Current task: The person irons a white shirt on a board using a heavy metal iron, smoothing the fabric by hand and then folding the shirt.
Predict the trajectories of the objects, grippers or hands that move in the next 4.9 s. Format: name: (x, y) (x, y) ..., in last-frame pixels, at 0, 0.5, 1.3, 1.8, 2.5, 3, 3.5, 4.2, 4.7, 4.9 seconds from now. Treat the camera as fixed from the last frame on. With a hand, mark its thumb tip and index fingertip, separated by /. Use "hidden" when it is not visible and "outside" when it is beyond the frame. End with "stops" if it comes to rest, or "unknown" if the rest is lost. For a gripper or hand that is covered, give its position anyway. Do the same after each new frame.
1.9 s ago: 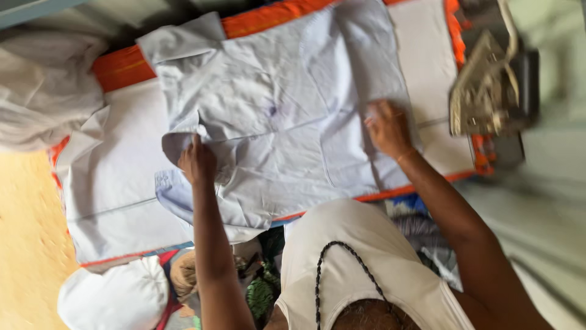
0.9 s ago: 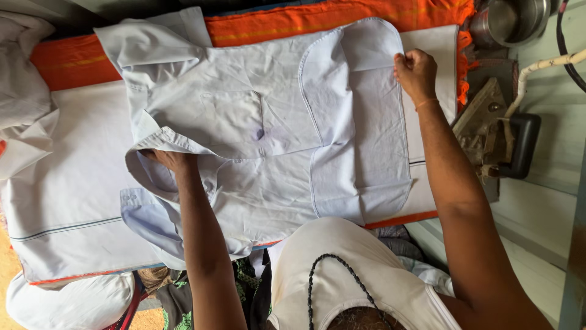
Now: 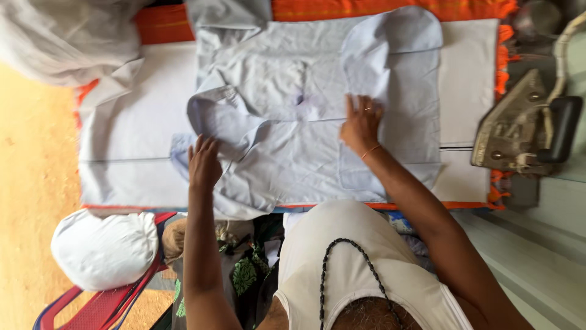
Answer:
pale blue-white collared shirt: (304, 117) (297, 119) (295, 125) (290, 123) (287, 124) (283, 113) (287, 127) (297, 133) (303, 107) (304, 104)
left hand: (207, 159)/(218, 141) (228, 130)/(221, 133) (299, 171)/(295, 166) (318, 196)/(305, 170) (332, 187)/(327, 176) (297, 204)/(295, 196) (287, 164)/(287, 159) (326, 111)/(317, 104) (282, 153)/(264, 138) (227, 174)/(211, 162)
right hand: (350, 120)/(349, 103) (443, 116)/(445, 113) (376, 177)/(391, 167) (403, 188)/(416, 185) (403, 185)/(404, 177) (414, 53)/(425, 55) (408, 47)/(415, 40) (364, 128)/(369, 104) (374, 144)/(389, 123) (376, 148)/(390, 127)

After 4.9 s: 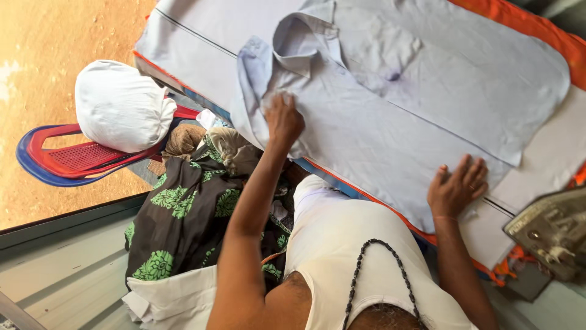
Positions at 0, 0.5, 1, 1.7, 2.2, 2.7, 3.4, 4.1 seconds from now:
pale blue-white collared shirt: (385, 93) (363, 83) (353, 81) (366, 99) (367, 113) stops
left hand: (290, 110)/(281, 91) (287, 72)/(281, 46) (292, 60)/(296, 54) (326, 46)/(320, 26) (335, 106)/(334, 77) (356, 180)/(361, 155) (356, 178)/(359, 155) (348, 200)/(353, 193)
right hand: (442, 168)/(468, 157) (373, 104)/(367, 107) (301, 66)/(300, 66) (297, 64)/(311, 40) (461, 159)/(497, 155) (459, 230)/(487, 224) outside (377, 217)/(398, 203)

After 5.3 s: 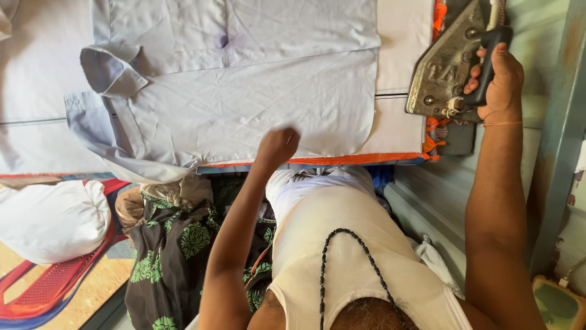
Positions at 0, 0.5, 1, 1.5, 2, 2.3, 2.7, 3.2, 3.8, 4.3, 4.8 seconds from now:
heavy metal iron with black handle: (453, 72) (408, 103) (369, 141) (334, 92) (269, 153) (251, 165) (276, 112) stops
left hand: (297, 134)/(294, 139) (335, 169)/(346, 162) (341, 74)/(356, 56) (237, 110)/(217, 86) (224, 142)/(205, 118) (185, 147)/(163, 124) (182, 140)/(169, 111) (210, 190)/(201, 174) (248, 226)/(240, 217) (259, 215)/(255, 209) (267, 221)/(262, 216)
right hand: (504, 49)/(481, 58) (447, 80)/(427, 91) (363, 148)/(383, 143) (335, 84)/(356, 78) (290, 146)/(303, 130) (281, 145)/(293, 131) (362, 85)/(363, 85) (332, 34)/(326, 29) outside outside outside

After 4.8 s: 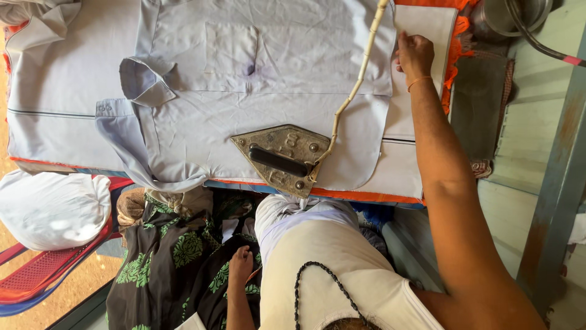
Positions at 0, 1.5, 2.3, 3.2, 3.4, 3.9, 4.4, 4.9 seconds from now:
pale blue-white collared shirt: (251, 90) (248, 96) (250, 93) (246, 95) (240, 95) (234, 84) (240, 93) (240, 93)
heavy metal iron with black handle: (282, 159) (282, 159) (282, 159) (213, 181) (202, 159) (179, 136) (162, 131) (163, 127)
left hand: (252, 247)/(248, 240) (256, 241)/(253, 236) (241, 219)/(241, 215) (165, 144)/(150, 134) (176, 135)/(167, 123) (169, 90)/(162, 87) (182, 151)/(182, 156) (182, 182)/(180, 179)
right hand: (404, 34)/(405, 48) (362, 85)/(363, 78) (352, 143)/(355, 130) (240, 177)/(259, 166) (224, 153)/(245, 150) (187, 140)/(205, 129) (149, 133)/(170, 120) (311, 143)/(319, 119)

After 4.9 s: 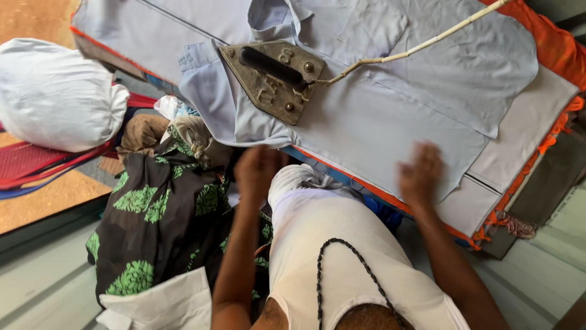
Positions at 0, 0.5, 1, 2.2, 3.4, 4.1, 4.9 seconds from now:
pale blue-white collared shirt: (371, 81) (371, 81) (371, 81) (371, 81) (371, 81) (345, 90) (346, 80)
heavy metal iron with black handle: (273, 78) (273, 78) (273, 78) (317, 107) (431, 177) (430, 194) (430, 194)
left hand: (272, 153)/(269, 148) (301, 186)/(292, 176) (272, 213)/(267, 208) (273, 83)/(253, 60) (283, 84)/(261, 71) (312, 20)/(310, 10) (385, 65)/(382, 44)
right hand: (399, 161)/(418, 142) (433, 177)/(453, 162) (317, 115)/(320, 99) (305, 92)/(318, 93) (453, 168)/(455, 174) (468, 83)/(480, 72) (486, 123)/(501, 113)

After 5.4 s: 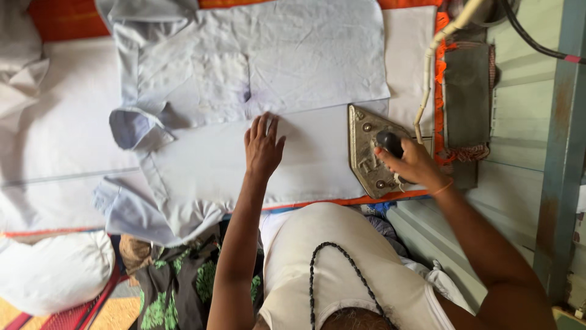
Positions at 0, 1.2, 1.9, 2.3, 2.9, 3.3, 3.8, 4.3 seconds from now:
heavy metal iron with black handle: (380, 151) (352, 123) (263, 102) (238, 67) (213, 80) (192, 88) (170, 69) (170, 69)
left hand: (284, 136)/(273, 116) (216, 149)/(197, 139) (159, 131)/(147, 127) (183, 86)/(184, 80) (177, 129)/(144, 122) (171, 141)/(165, 129) (195, 193)/(185, 185) (243, 179)/(237, 169)
right hand: (383, 143)/(394, 146) (344, 120)/(361, 112) (238, 95)/(254, 86) (205, 56)/(227, 55) (169, 71)/(186, 57) (145, 91)/(161, 69) (311, 107)/(320, 82) (394, 54)/(396, 58)

